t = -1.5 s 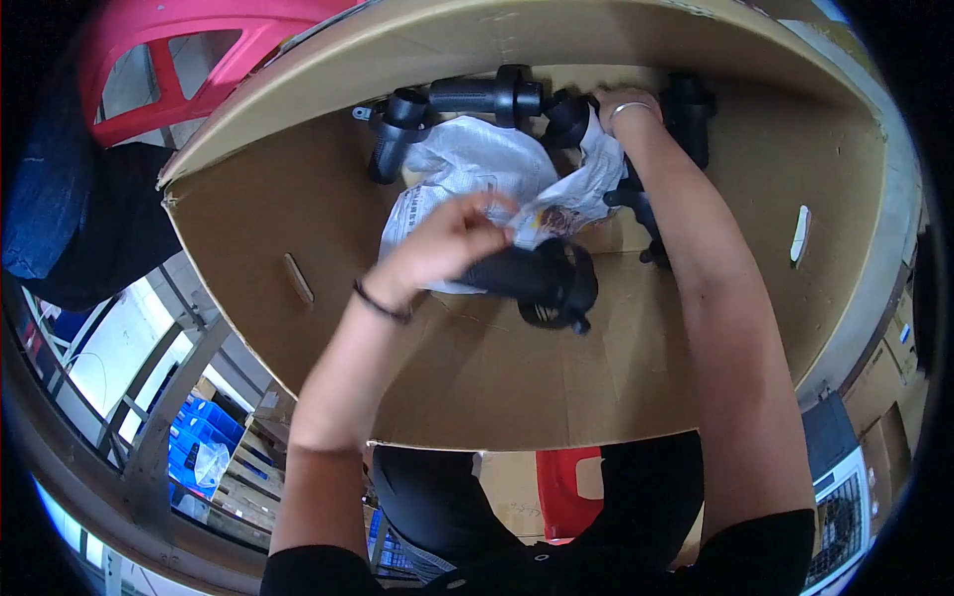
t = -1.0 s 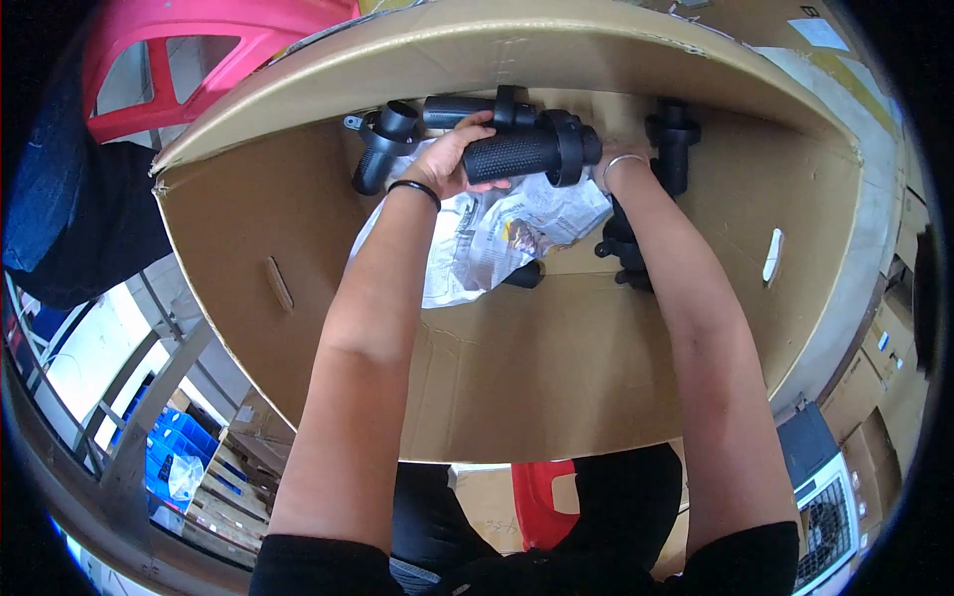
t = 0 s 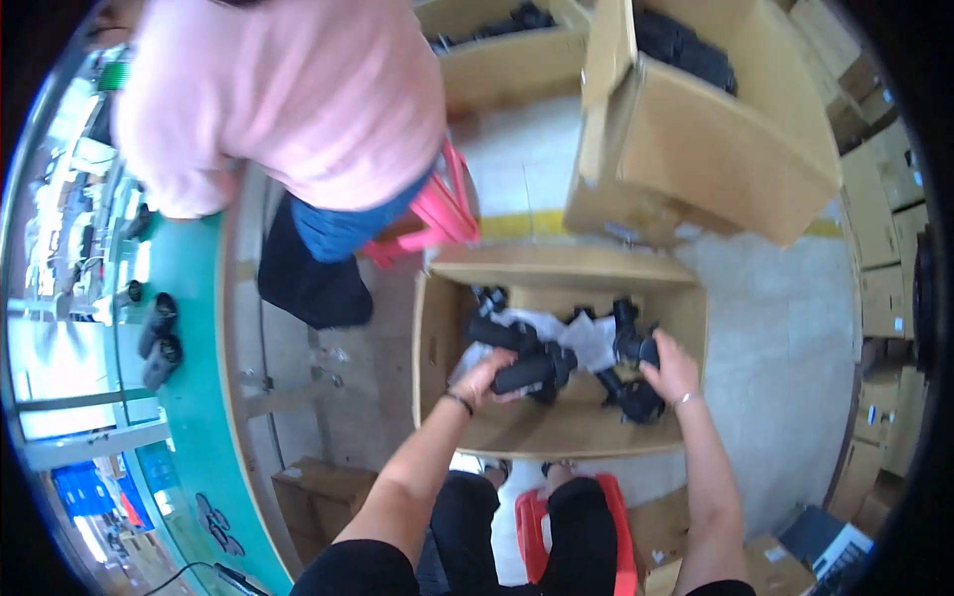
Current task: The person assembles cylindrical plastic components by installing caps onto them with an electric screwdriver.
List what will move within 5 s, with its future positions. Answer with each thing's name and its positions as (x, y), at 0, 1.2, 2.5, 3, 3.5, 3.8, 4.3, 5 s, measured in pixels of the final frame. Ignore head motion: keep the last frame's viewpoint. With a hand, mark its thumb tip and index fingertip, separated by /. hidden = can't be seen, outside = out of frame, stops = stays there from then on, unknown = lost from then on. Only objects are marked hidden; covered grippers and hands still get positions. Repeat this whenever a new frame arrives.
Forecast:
black grip with ring collar: (638, 349) outside (131, 520) (107, 522) stops
black grip with ring collar: (637, 398) outside (141, 451) (176, 503) (133, 563) stops
black grip with ring collar: (504, 337) outside outside outside outside outside (175, 581) outside
black grip with ring collar: (534, 371) outside outside outside outside outside outside outside
left hand: (511, 352)/(518, 356) outside outside outside outside outside outside unknown
right hand: (646, 366)/(660, 330) outside/(292, 564) (134, 441)/(116, 413) (162, 498)/(157, 489) outside outside (189, 551)/(162, 535) outside

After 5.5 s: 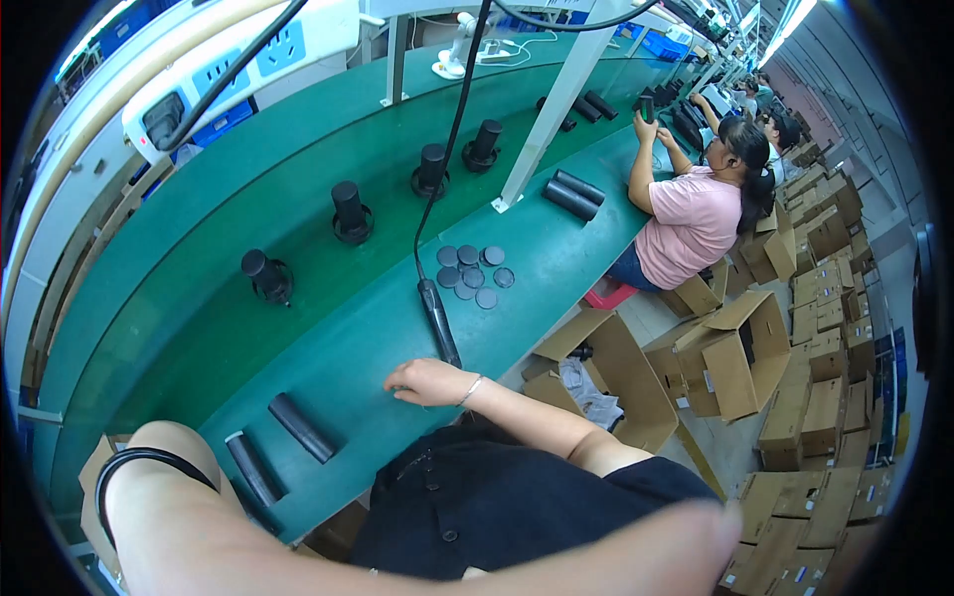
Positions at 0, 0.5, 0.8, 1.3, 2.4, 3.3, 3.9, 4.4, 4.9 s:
black electric screwdriver: (440, 322) (440, 322) (440, 322) (440, 322) (440, 322) (455, 304) (473, 288) (461, 345) (400, 478)
black tube with white rim: (255, 466) (255, 466) (255, 466) (255, 466) (255, 466) (250, 464) (256, 462) (303, 430) (340, 410)
right hand: (398, 395)/(390, 389) (615, 249)/(625, 209) (631, 189)/(622, 142) unknown

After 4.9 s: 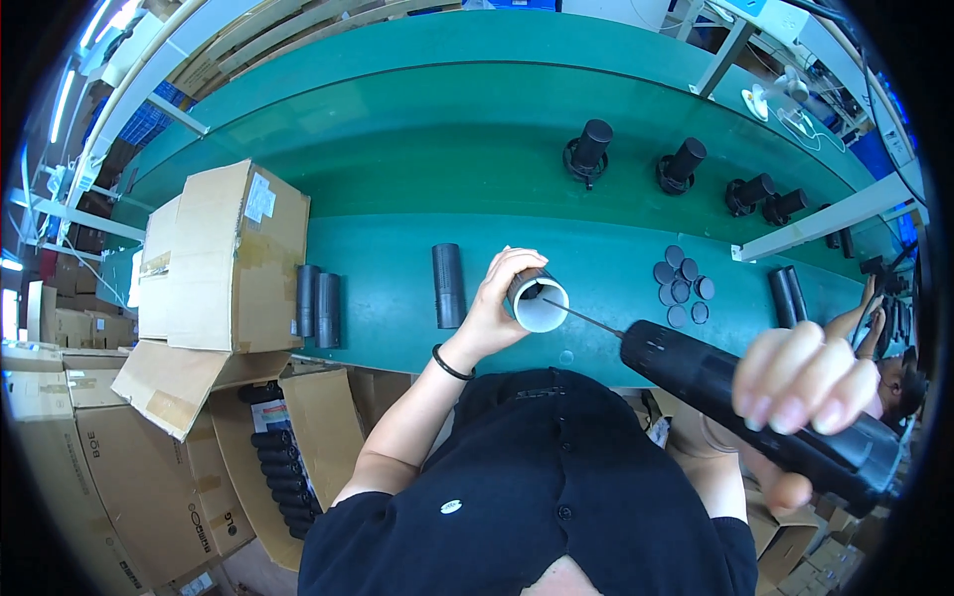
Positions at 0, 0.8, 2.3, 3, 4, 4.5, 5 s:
black electric screwdriver: (753, 405) (672, 359) (681, 331) (674, 330) (676, 335) (665, 332) (663, 334)
black tube with white rim: (537, 299) (539, 302) (550, 304) (550, 306) stops
left hand: (549, 315)/(543, 267) (551, 314)/(546, 267) (556, 324)/(556, 274) (558, 328)/(558, 276) stops
right hand: (759, 526)/(821, 425) (639, 442)/(680, 333) (590, 368)/(627, 283) (590, 370)/(629, 287) (591, 369)/(636, 283) (583, 365)/(624, 284) (577, 358)/(608, 298)

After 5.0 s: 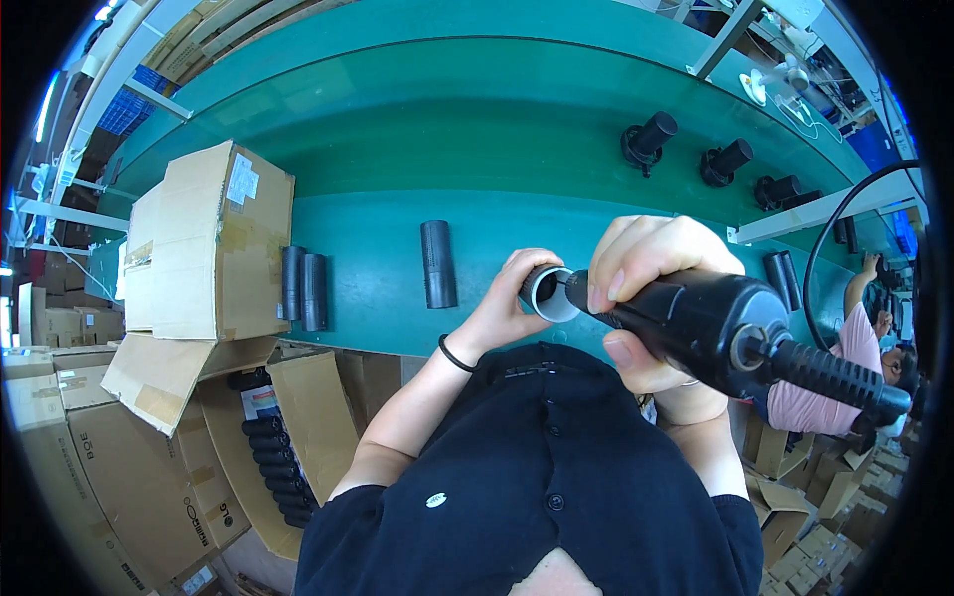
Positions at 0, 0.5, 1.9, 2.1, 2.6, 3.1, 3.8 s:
black electric screwdriver: (686, 323) (705, 334) (687, 225) (697, 229) (660, 220) (688, 216) (771, 218)
black tube with white rim: (550, 292) (540, 284) (464, 263) (397, 257) stops
black textured tube: (315, 292) (315, 292) (315, 292) (315, 292) (233, 329) (162, 317) (430, 294)
left hand: (558, 314)/(558, 260) (551, 310)/(552, 255) (466, 225)/(454, 219) (417, 230)/(385, 229) (358, 256)/(326, 257) (353, 271)/(335, 247) (505, 277)/(484, 226)
right hand: (586, 346)/(621, 280) (604, 380)/(646, 276) (693, 209)/(697, 162) (702, 207)/(705, 164) (661, 197)/(666, 159) (738, 192)/(719, 140) (884, 245)/(860, 169)

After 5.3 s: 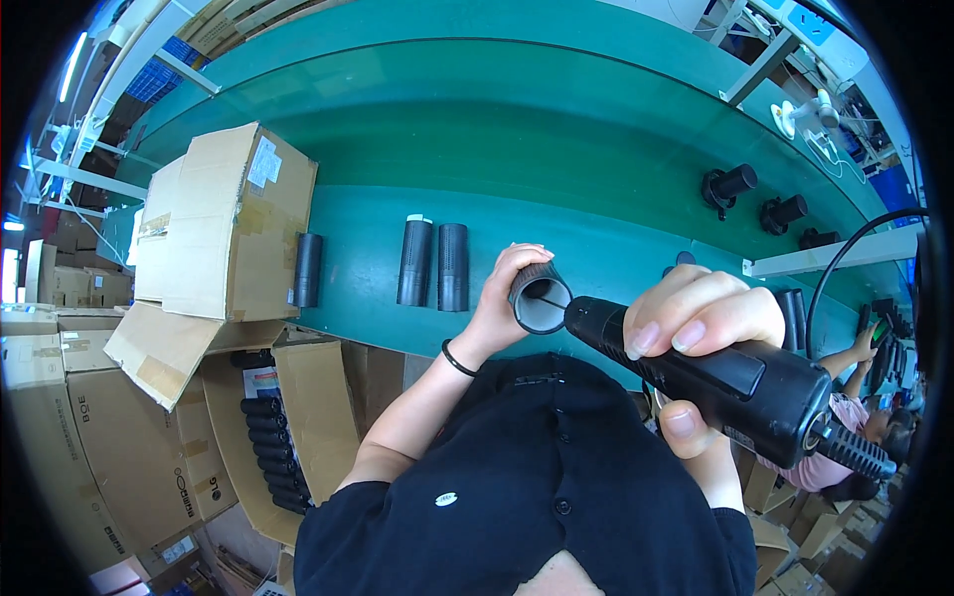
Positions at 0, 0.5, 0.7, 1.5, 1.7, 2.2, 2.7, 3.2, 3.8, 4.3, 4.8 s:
black electric screwdriver: (701, 372) (705, 378) (698, 375) (699, 364) (690, 380) (686, 372) (709, 341) (702, 327) (699, 325) (696, 358) (695, 357)
black textured tube: (540, 298) (549, 301) (546, 299) (549, 300) (551, 301) (550, 295) (559, 296) (558, 294) (560, 300) stops
left hand: (559, 307)/(549, 261) (560, 307)/(555, 266) (556, 303)/(553, 265) (557, 304)/(553, 265) (560, 306)/(555, 266) (558, 311)/(552, 266) (561, 314)/(562, 266) (562, 313)/(562, 263) (562, 319)/(566, 271) stops
right hand: (650, 437)/(692, 339) (643, 457)/(695, 358) (645, 446)/(694, 344) (640, 432)/(684, 327) (627, 437)/(667, 356) (607, 395)/(635, 334) (620, 373)/(657, 288) (614, 346)/(653, 267) (612, 336)/(650, 261) (598, 397)/(629, 324) (612, 387)/(640, 317)

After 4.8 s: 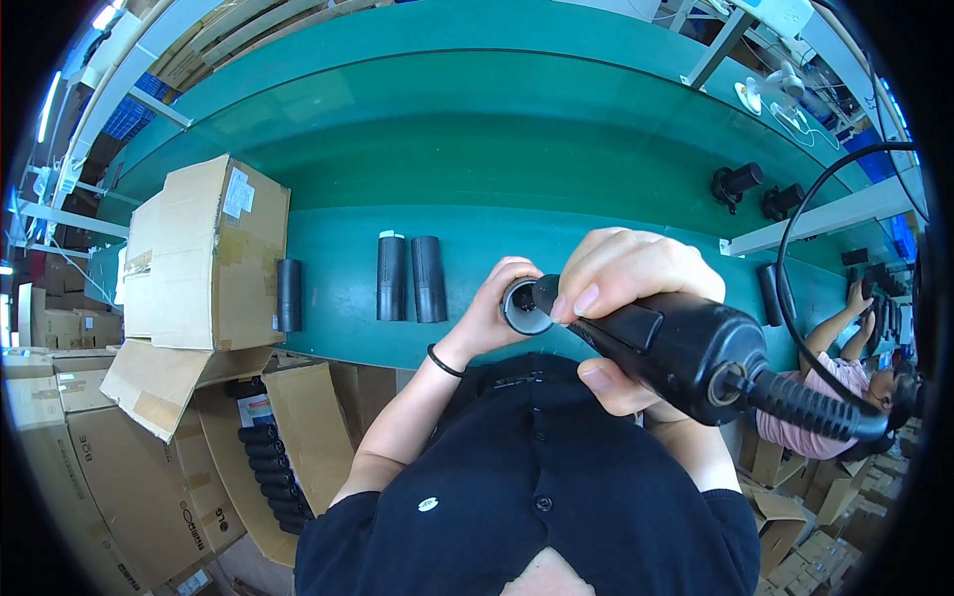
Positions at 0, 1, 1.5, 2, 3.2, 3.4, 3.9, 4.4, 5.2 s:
black electric screwdriver: (656, 340) (654, 328) (656, 333) (665, 338) (643, 349) (645, 345) (679, 389) (634, 416) (642, 382)
black textured tube: (526, 304) (530, 301) (529, 302) (530, 301) (526, 303) (524, 304) (516, 285) (515, 275) (521, 276)
left hand: (543, 320)/(544, 272) (543, 319)/(544, 268) (542, 322)/(544, 270) (541, 322)/(544, 269) (548, 326)/(544, 275) (547, 324)/(542, 273) (537, 296)/(520, 252) (528, 284)/(504, 240) (534, 286)/(512, 245)
right hand: (575, 378)/(593, 306) (564, 373)/(595, 280) (566, 382)/(600, 286) (584, 393)/(617, 295) (544, 388)/(567, 324) (556, 391)/(576, 322) (626, 462)/(655, 392) (587, 469)/(604, 435) (604, 440)/(643, 377)

